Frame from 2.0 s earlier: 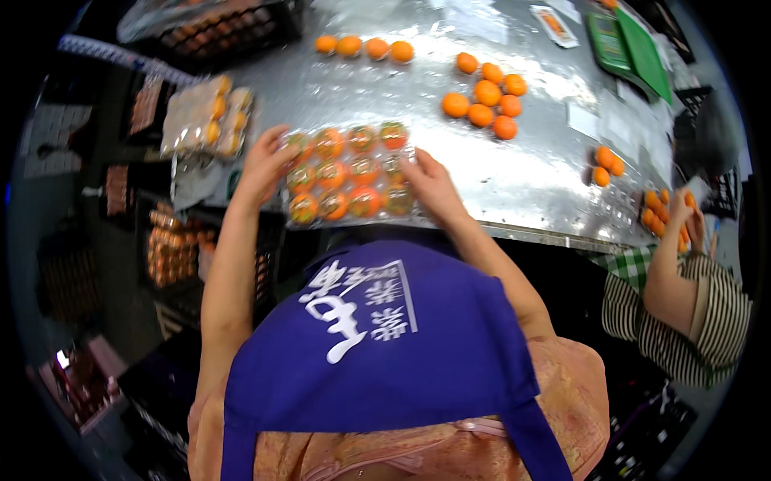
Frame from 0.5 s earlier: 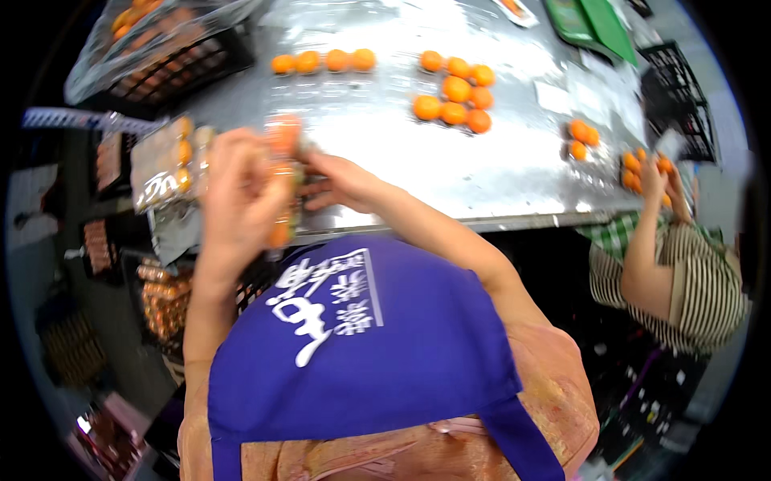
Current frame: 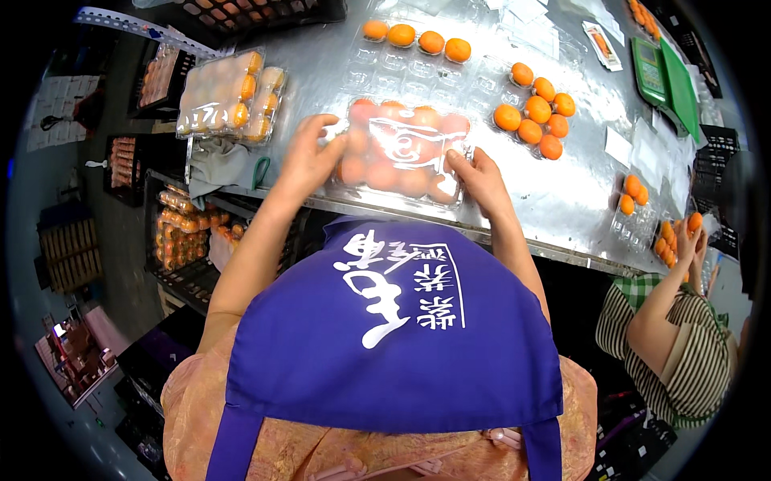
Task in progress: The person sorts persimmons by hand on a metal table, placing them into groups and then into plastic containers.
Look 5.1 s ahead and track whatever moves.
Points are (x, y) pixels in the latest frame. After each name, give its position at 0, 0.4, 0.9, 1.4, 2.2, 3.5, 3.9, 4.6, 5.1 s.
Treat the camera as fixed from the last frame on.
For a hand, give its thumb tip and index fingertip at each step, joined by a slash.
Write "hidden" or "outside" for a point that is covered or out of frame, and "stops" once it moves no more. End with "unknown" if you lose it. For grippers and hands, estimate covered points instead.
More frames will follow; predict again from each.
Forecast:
clear plastic clamshell box of persimmons: (401, 152) (406, 154) (400, 168) (394, 175) (386, 164) (390, 171) (388, 170) (394, 158) (358, 175)
translucent white liner sheet: (401, 149) (401, 149) (401, 149) (401, 149) (401, 149) (401, 149) (401, 149) (396, 147) (368, 164)
left hand: (348, 140)/(344, 124) (351, 158)/(350, 153) (355, 167)/(349, 161) (361, 105)/(369, 115) (377, 123)/(373, 126) (375, 126)/(380, 130) (370, 128)/(376, 124) (362, 112)/(358, 116) (319, 147)/(321, 154)
right hand: (454, 152)/(456, 157) (431, 105)/(440, 97) (397, 110)/(417, 111) (377, 115)/(395, 120) (371, 120)/(384, 118) (360, 138)/(386, 124) (356, 137)/(373, 124) (386, 216)/(388, 208) (492, 213)/(489, 204)

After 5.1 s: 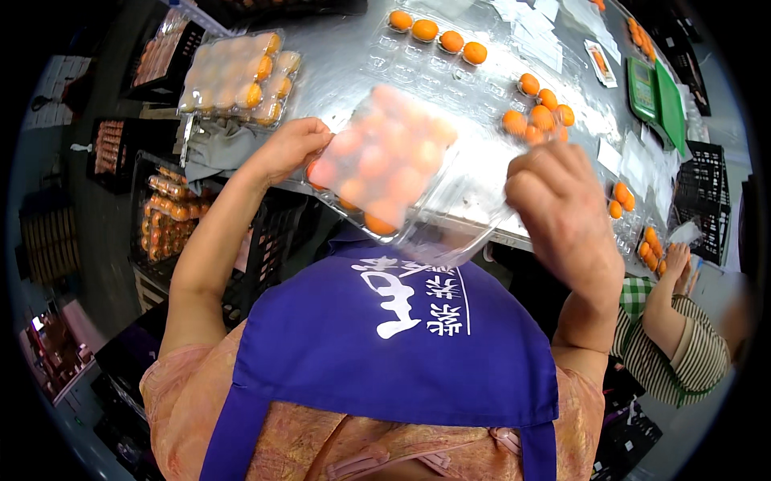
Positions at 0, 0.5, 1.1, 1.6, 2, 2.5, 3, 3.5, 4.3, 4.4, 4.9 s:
clear plastic clamshell box of persimmons: (383, 164) (399, 154) (417, 153) (412, 143) (408, 140) (411, 147) (410, 147) (410, 146) (420, 139) (423, 135) (430, 118)
translucent white liner sheet: (383, 156) (405, 139) (422, 148) (293, 64) (346, 66) (344, 79) stops
orange persimmon with green calyx: hidden hidden hidden (437, 129) (437, 129) (437, 129) hidden hidden (445, 141) (449, 140) (505, 133)
left hand: (332, 136)/(333, 143) (394, 208)/(396, 208) (398, 172)/(415, 148) (270, 64)/(283, 45) (368, 80)/(363, 44) (386, 60)/(388, 65) (355, 79)/(360, 83) (351, 95)/(363, 77) (432, 85)/(442, 81) (434, 76)/(444, 69) (392, 17)/(415, 40)
right hand: (524, 202)/(524, 194) (488, 70)/(480, 67) (489, 91)/(481, 71) (515, 87)/(509, 64) (519, 92)/(515, 73) (494, 118)/(495, 101) (423, 145)/(417, 123) (430, 140)/(427, 127) (440, 149)/(447, 130) (443, 150)/(449, 128) (507, 140)/(506, 119)

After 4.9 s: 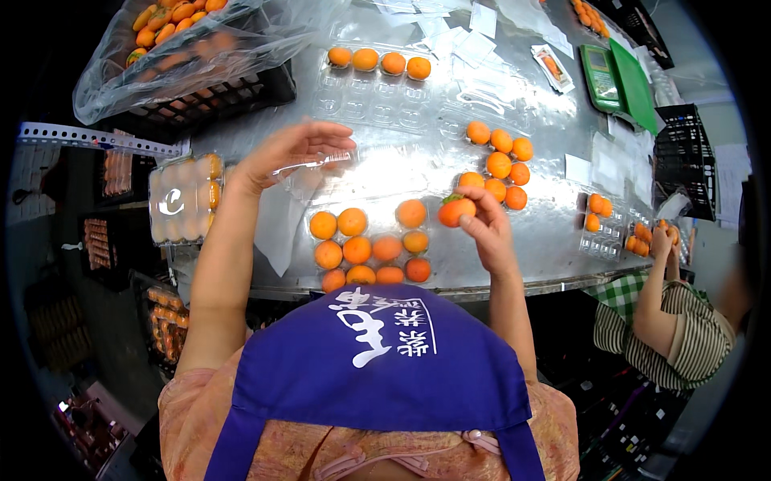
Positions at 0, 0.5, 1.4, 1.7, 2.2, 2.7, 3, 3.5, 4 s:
clear plastic clamshell box of persimmons: (371, 248) (371, 249) (385, 263) stops
orange persimmon with green calyx: (457, 212) (467, 181) (422, 200) (416, 210) (418, 222) (422, 213) (424, 219) (423, 215) (410, 202)
left hand: (315, 118)/(347, 129) (258, 115)/(290, 117) (410, 212)/(417, 175) (416, 227)/(419, 184) (406, 197)/(415, 198) (420, 223)/(428, 195) (419, 199)/(425, 195) (401, 205)/(414, 184) (402, 206)/(416, 184)
right hand: (460, 218)/(457, 190) (483, 176)/(470, 157) (423, 223)/(429, 180) (422, 227)/(432, 189) (423, 242)/(425, 197) (431, 234)/(429, 188) (425, 240)/(427, 195) (430, 236)/(428, 191) (446, 212)/(430, 188)

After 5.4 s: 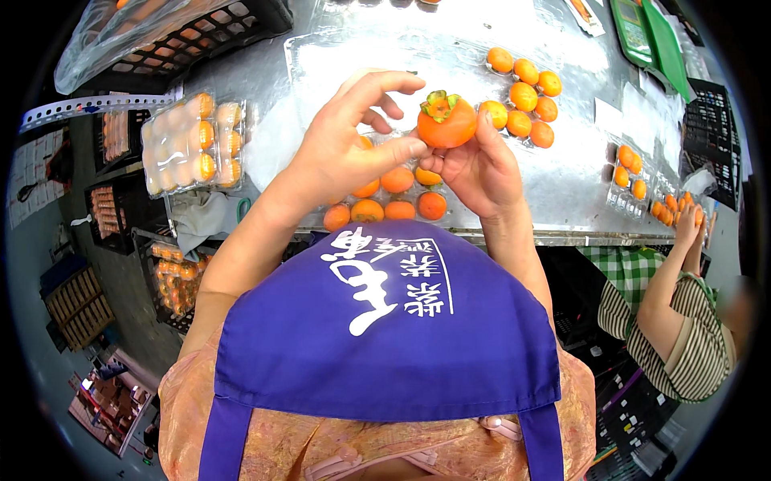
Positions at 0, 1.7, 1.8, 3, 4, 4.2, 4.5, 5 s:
orange persimmon with green calyx: (447, 121) (404, 106) (404, 106) (315, 57) (321, 40) (309, 30) (299, 20) outside
left hand: (416, 147)/(420, 90) (405, 135)/(406, 82) (406, 136)/(407, 82) (342, 70)/(311, 41) (319, 38)/(330, 21) (311, 25)/(316, 12) (305, 14)/(301, 7) (347, 1)/outside
right hand: (483, 112)/(430, 108) (418, 130)/(414, 85) (418, 132)/(415, 85) (411, 128)/(405, 104) (439, 68)/(445, 45) (433, 49)/(442, 28) (417, 63)/(417, 51) (439, 118)/(428, 95)

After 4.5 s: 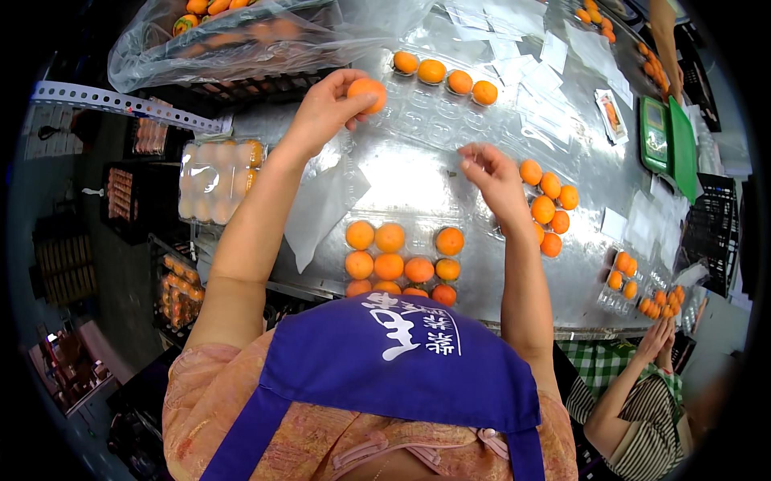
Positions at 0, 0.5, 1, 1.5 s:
orange persimmon with green calyx: (366, 96) (402, 80) (418, 95) (413, 100)
left hand: (374, 95)/(370, 82) (412, 85)/(409, 69) (411, 101)/(424, 77) (405, 109)/(427, 78)
right hand: (462, 167)/(463, 152) (471, 228)/(467, 207) (458, 248)/(455, 221) (454, 258)/(452, 231)

